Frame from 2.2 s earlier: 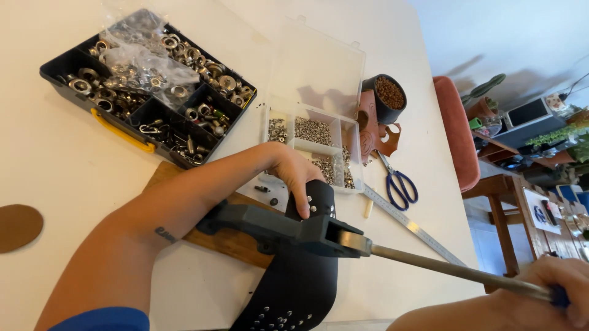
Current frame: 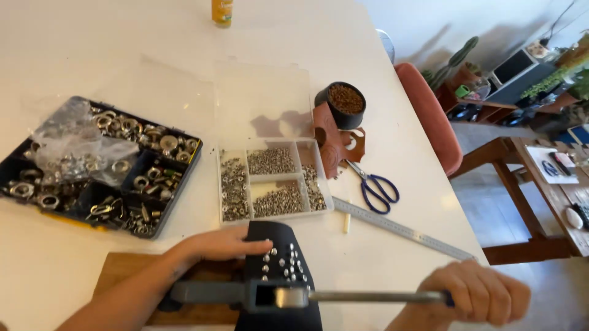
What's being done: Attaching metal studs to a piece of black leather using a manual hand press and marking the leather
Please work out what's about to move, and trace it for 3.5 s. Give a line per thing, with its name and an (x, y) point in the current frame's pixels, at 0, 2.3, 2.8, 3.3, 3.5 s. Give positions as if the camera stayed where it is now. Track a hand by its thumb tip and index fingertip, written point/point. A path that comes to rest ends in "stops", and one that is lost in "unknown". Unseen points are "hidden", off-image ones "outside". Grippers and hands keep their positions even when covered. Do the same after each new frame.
black studded leather piece: (278, 276) (261, 318) (265, 309) stops
metal hand press lever with blue grip: (377, 296) (412, 290) (392, 299) (383, 300) (380, 301)
left hand: (269, 245)/(279, 239) (263, 265)/(271, 253) (260, 277)/(258, 274) (257, 279)/(255, 269) (255, 269)/(255, 256)
right hand: (513, 311)/(506, 324) (538, 323)/(553, 314) outside/(516, 317) unknown

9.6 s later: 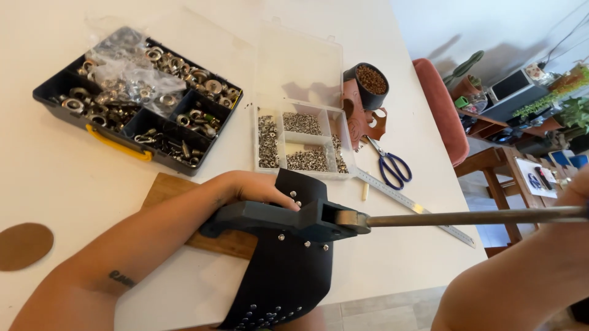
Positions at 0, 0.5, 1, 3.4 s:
black studded leather piece: (290, 255) (289, 254) (293, 254) (302, 245)
metal hand press lever with blue grip: hidden hidden (444, 237) (424, 247)
left hand: (300, 213)/(301, 209) (301, 216)/(304, 211) (311, 183)/(305, 174) (329, 165)/(325, 175)

